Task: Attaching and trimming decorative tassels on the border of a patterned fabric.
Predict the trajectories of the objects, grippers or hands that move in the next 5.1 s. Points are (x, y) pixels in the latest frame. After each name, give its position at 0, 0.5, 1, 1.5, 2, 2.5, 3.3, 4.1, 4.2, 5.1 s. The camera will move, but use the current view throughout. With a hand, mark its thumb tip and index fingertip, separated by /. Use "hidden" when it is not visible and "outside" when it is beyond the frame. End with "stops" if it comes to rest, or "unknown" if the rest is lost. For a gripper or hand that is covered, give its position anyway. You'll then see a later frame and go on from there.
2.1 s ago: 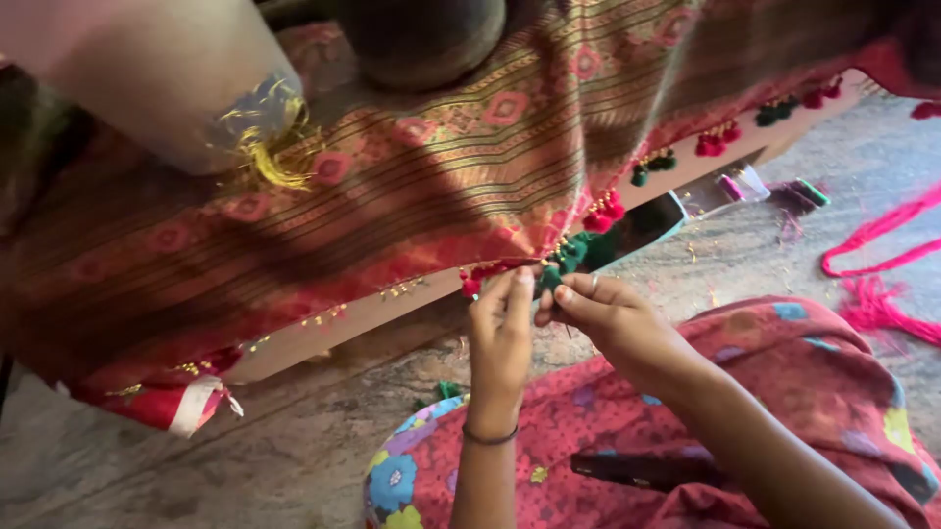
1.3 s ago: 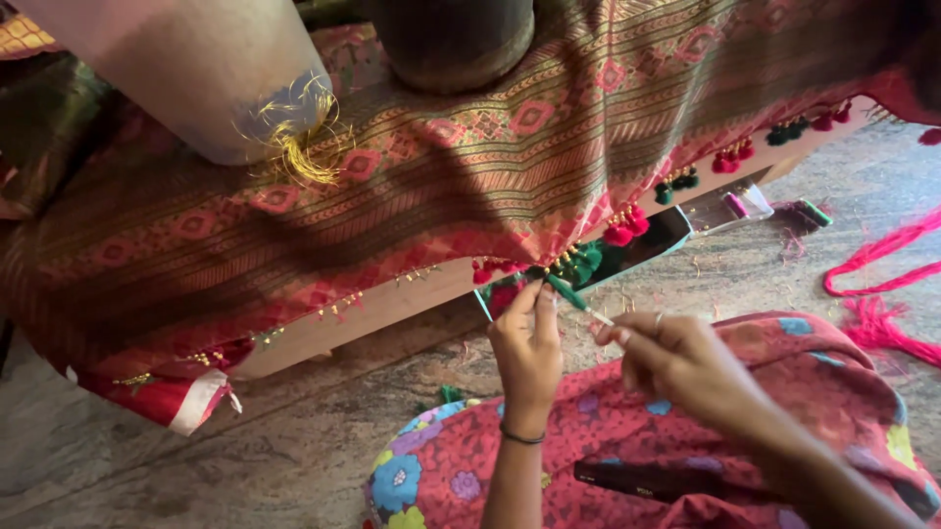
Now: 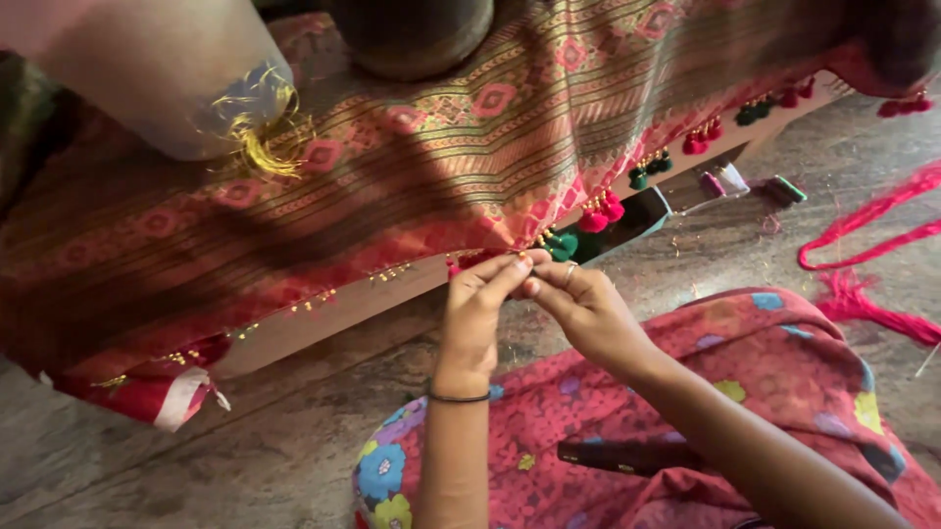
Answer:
black comb: (628, 457) (601, 384) (566, 288) (583, 313) (634, 279) (648, 305) (595, 271) (637, 466) (637, 466) (641, 473)
left hand: (520, 265)/(538, 258) (503, 260)/(526, 257) (510, 260)/(533, 260) (509, 259)/(530, 255) (527, 266)/(536, 253) (516, 268)/(537, 264) (512, 262)/(534, 256) (526, 285)/(523, 286) (525, 289)/(525, 287) (517, 265)/(535, 261)
right hand: (535, 286)/(521, 285) (629, 404)/(625, 404) (607, 299)/(563, 269) (615, 307)/(585, 297) (599, 263)/(576, 261) (607, 298)/(584, 293) (591, 282)/(548, 256) (585, 326)/(578, 314) (545, 269)/(533, 261) (647, 486)/(643, 463)

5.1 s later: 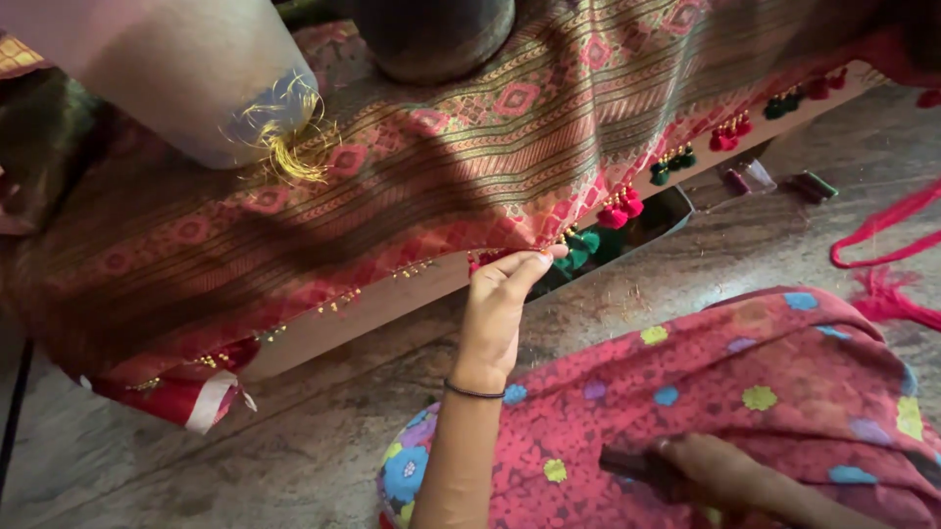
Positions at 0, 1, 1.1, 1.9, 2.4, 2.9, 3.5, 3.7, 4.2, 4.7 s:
black comb: (662, 473) (672, 285) (668, 293) (652, 284) (666, 295) (671, 465) stops
left hand: (542, 259)/(560, 256) (545, 254)/(560, 249) (544, 257)/(559, 253) (554, 255)/(554, 245) (548, 262)/(567, 260) (556, 289)/(568, 285) (553, 261)/(569, 265) (554, 280)/(561, 279) (560, 285)/(574, 290) (555, 286)/(566, 294)
right hand: (667, 486)/(663, 463) (632, 269)/(598, 269) (631, 276)/(597, 271) (611, 251)/(633, 285) (612, 278)/(637, 297) (583, 291)/(572, 277) (560, 292)/(545, 294) (594, 281)/(575, 265) (580, 256)/(579, 264) (591, 303)/(590, 304)

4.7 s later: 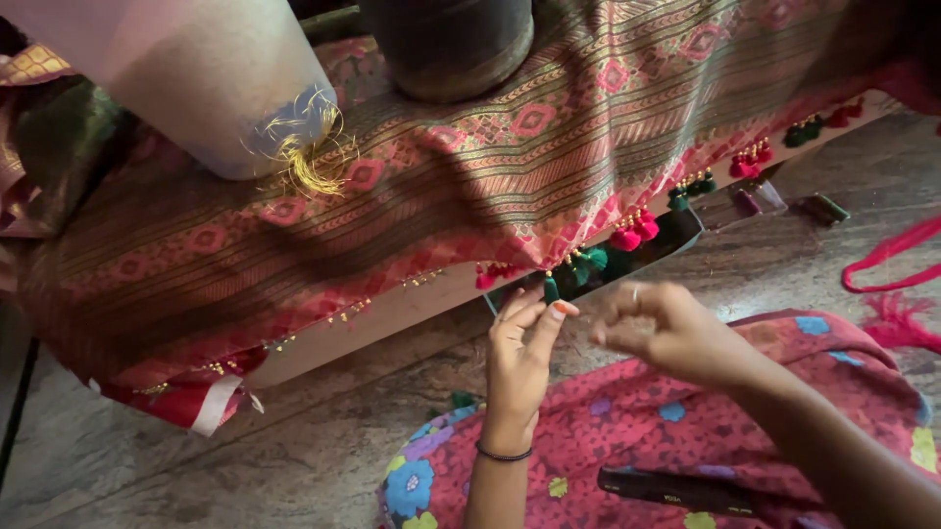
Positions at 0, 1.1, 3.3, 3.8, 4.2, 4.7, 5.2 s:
green thread tassel: (550, 289) (561, 278) (546, 273) (535, 276) (544, 275) (550, 280) (552, 278)
left hand: (562, 306)/(573, 314) (568, 288)/(575, 286) (551, 281)/(557, 282) (537, 281)/(544, 284) (541, 278)/(544, 281) (546, 281)/(560, 280) (565, 290)/(569, 293)
right hand: (598, 324)/(597, 324) (609, 274)/(588, 245) unknown

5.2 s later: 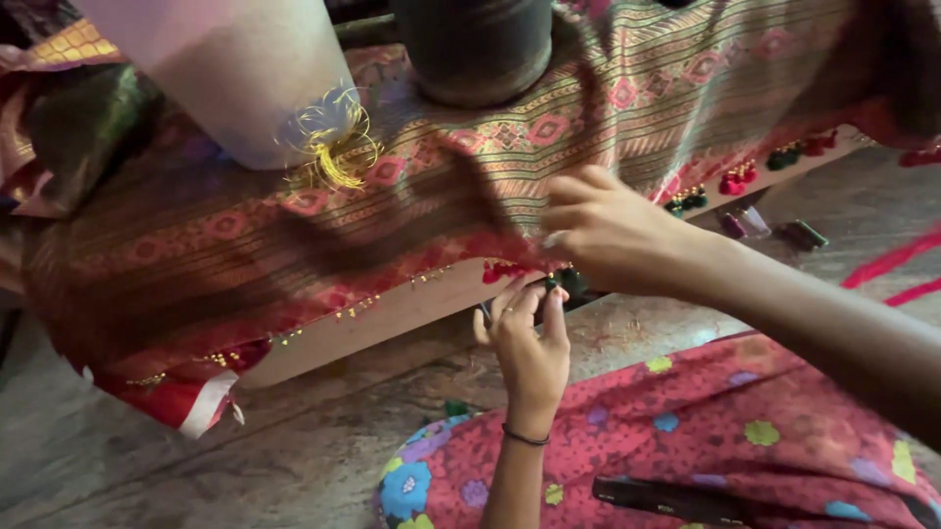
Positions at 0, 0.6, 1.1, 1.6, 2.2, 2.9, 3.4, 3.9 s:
left hand: (564, 297)/(567, 300) (551, 302)/(548, 301) (550, 297)/(555, 295) (549, 296)/(562, 296) (542, 304)/(538, 300) (535, 302)/(544, 298) (541, 305)/(534, 297) (542, 300)/(542, 295)
right hand: (571, 275)/(556, 263) (528, 278)/(507, 271) (576, 298)/(561, 291) (578, 286)/(571, 278) (546, 295)/(529, 287) (571, 305)/(562, 294) (528, 294)/(524, 284) (576, 303)/(555, 293)

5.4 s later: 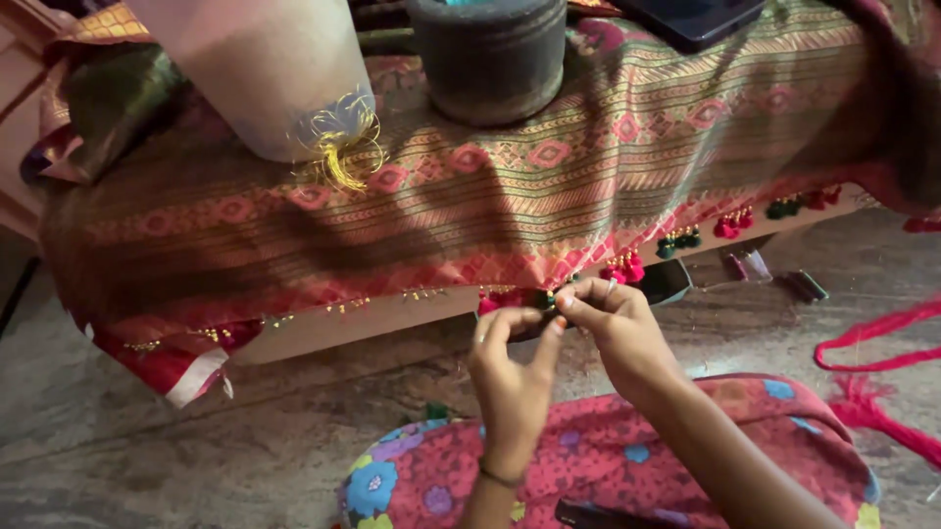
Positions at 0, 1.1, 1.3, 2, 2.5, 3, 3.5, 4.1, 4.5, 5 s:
left hand: (557, 322)/(551, 320) (544, 325)/(537, 320) (546, 318)/(542, 312) (549, 309)/(553, 310) (540, 306)/(534, 301) (540, 306)/(540, 306) (517, 285)/(552, 303) (513, 293)/(537, 304) (569, 305)/(543, 309) (508, 319)/(509, 319)
right hand: (563, 300)/(559, 302) (561, 318)/(556, 307) (561, 324)/(560, 305) (576, 323)/(573, 323) (557, 302)/(558, 288) (565, 319)/(561, 310) (594, 278)/(586, 274) (583, 317)/(581, 313) outside outside

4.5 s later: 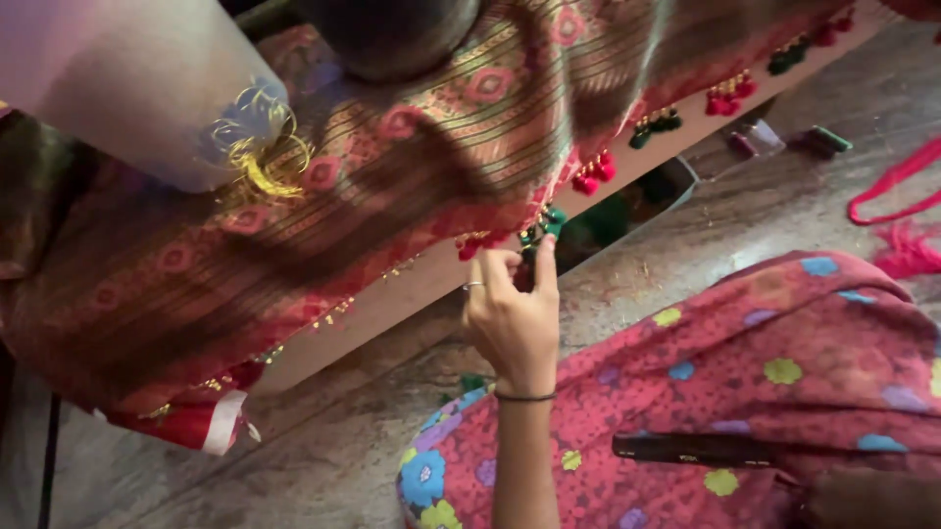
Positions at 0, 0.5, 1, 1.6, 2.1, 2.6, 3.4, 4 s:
green thread tassel: (529, 256) (518, 257) (518, 256) (506, 252) (506, 257) (506, 254) (527, 252) (524, 273)
black-handled scissors: hidden (743, 455) (664, 361) (670, 352) (691, 238) (672, 231) (681, 251) (735, 389)
thin metal needle: hidden hidden hidden hidden (512, 284) (511, 287) (521, 286) (522, 310)
left hand: (543, 244)/(518, 256) (488, 276)/(490, 275) (492, 283)/(495, 285) (496, 281)/(493, 281) (524, 303)/(526, 294) (517, 310)/(527, 308) (517, 312)/(524, 306) (505, 349)/(512, 321)
right hand: (870, 496)/(873, 492) (805, 480)/(774, 461) (718, 412)/(720, 412) (720, 399)/(719, 387) (783, 252)/(752, 222) (773, 229)/(725, 200) (745, 235)/(726, 224) (805, 443)/(767, 398)

